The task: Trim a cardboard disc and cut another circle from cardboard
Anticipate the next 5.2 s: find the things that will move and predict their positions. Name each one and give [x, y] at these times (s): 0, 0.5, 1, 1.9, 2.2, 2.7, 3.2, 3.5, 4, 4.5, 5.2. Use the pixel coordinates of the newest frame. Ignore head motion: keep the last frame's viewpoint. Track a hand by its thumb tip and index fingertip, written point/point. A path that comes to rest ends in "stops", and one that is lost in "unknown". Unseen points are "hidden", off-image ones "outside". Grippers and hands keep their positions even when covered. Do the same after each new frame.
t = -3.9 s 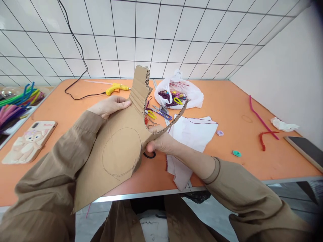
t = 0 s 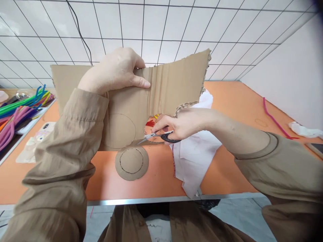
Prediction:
brown cardboard sheet with drawn circle: hidden hidden [127, 100] [130, 106] [127, 108] [124, 104] [124, 109] [122, 106] [123, 106] [118, 106] [119, 109]
black-handled scissors: [159, 135] [158, 129] [157, 123] [154, 130] [154, 131] [154, 131] [153, 135] [153, 135] [152, 136] stops
curved cardboard scrap strip: hidden hidden [153, 134] [147, 141] [147, 143] [147, 145] [148, 149] [148, 149] [149, 152] [150, 153] [150, 157]

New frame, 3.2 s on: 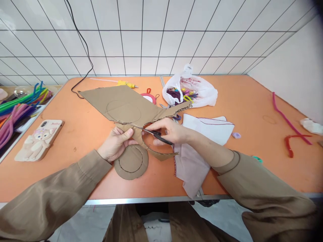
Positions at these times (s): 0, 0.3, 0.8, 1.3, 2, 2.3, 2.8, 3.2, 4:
brown cardboard sheet with drawn circle: [122, 106] [120, 103] [121, 103] [115, 102] [116, 106] [114, 105] [112, 106] [106, 107] [109, 107]
black-handled scissors: [152, 133] [152, 133] [152, 135] [153, 134] [152, 136] [150, 136] [149, 136] [149, 139] [158, 134]
curved cardboard scrap strip: [147, 148] [147, 148] [148, 151] [150, 153] [149, 156] [147, 158] [146, 162] [138, 177] [138, 149]
left hand: [136, 129]/[141, 125] [136, 130]/[141, 128] [137, 132]/[141, 129] [136, 132]/[139, 129] [135, 133]/[137, 129] [134, 131]/[136, 128] [134, 133]/[129, 142] [131, 134]/[134, 129] [116, 119]/[121, 120]
right hand: [150, 145]/[142, 137] [151, 146]/[143, 137] [150, 148]/[144, 139] [152, 145]/[150, 140] [152, 148]/[162, 143] [150, 148]/[147, 143] [149, 147]/[149, 145] [149, 151]/[146, 146] [165, 141]/[162, 134]

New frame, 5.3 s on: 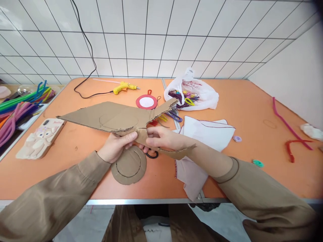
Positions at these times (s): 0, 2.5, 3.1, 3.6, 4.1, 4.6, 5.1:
brown cardboard sheet with drawn circle: [115, 116] [127, 146] [124, 133] [123, 138] stops
curved cardboard scrap strip: [164, 149] [168, 134] [157, 133] [157, 140] [157, 142] [155, 145] [152, 145]
left hand: [138, 133]/[138, 139] [140, 102]/[139, 108] unknown
right hand: [142, 143]/[142, 143] [160, 145]/[163, 147] [152, 133]/[166, 139] [150, 141]/[166, 145] [152, 145]/[166, 149] [152, 145]/[161, 151] [150, 146]/[158, 149]

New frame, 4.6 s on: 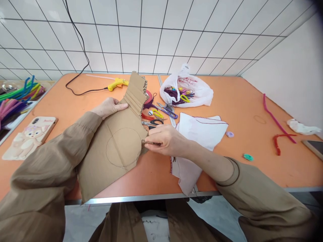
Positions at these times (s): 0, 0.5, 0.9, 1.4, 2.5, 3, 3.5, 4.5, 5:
brown cardboard sheet with drawn circle: [117, 136] [117, 137] [116, 137] [117, 138] [114, 137] [115, 140] [113, 135] [116, 121] [115, 112]
black-handled scissors: [152, 123] [152, 123] [152, 123] [152, 123] [152, 123] [152, 123] [150, 125] [162, 124] [162, 130]
left hand: [131, 107]/[121, 110] [131, 107]/[121, 110] [131, 107]/[121, 110] [131, 108]/[121, 110] [130, 108]/[121, 111] [131, 109]/[120, 112] [127, 102]/[117, 105] [116, 86]/[112, 93] [111, 72]/[106, 84]
right hand: [147, 142]/[156, 148] [146, 143]/[153, 146] [150, 143]/[161, 141] [150, 145]/[160, 141] unknown

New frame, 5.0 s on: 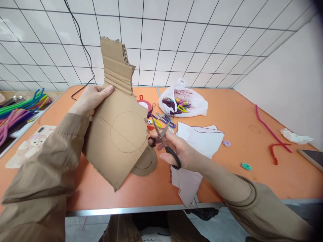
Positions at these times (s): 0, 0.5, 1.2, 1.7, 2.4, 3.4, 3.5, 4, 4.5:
brown cardboard sheet with drawn circle: [118, 121] [124, 122] [125, 125] [123, 125] [124, 128] [121, 127] [121, 128] [122, 130] [122, 132]
black-handled scissors: [161, 139] [162, 143] [162, 142] [161, 142] [161, 140] [159, 143] stops
left hand: [116, 87]/[111, 96] [122, 89]/[114, 97] [127, 93]/[115, 100] [126, 93]/[115, 100] [128, 95]/[121, 101] [128, 96]/[119, 98] [128, 96]/[120, 98] [130, 99]/[123, 104] [130, 100]/[121, 106]
right hand: [158, 156]/[152, 139] [156, 156]/[156, 148] [156, 152]/[157, 147] [154, 152]/[157, 147] [157, 149]/[159, 147] [152, 155]/[158, 150] [152, 156]/[159, 151] [159, 155]/[160, 152] [157, 155]/[158, 152]

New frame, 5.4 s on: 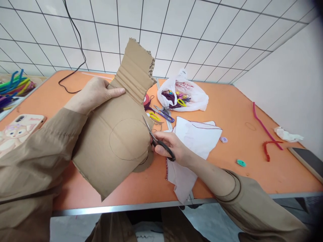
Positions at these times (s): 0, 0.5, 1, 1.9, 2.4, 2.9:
brown cardboard sheet with drawn circle: [117, 126] [115, 126] [114, 128] [116, 132] [115, 132] [118, 135]
left hand: [127, 92]/[115, 98] [125, 89]/[114, 97] [126, 89]/[115, 97] [127, 99]/[118, 100] [126, 99]/[118, 101] [130, 100]/[123, 101]
right hand: [154, 150]/[154, 148] [159, 148]/[154, 148] [155, 153]/[156, 151] [156, 153]/[155, 152] [155, 156]/[158, 154] [156, 155]/[160, 151]

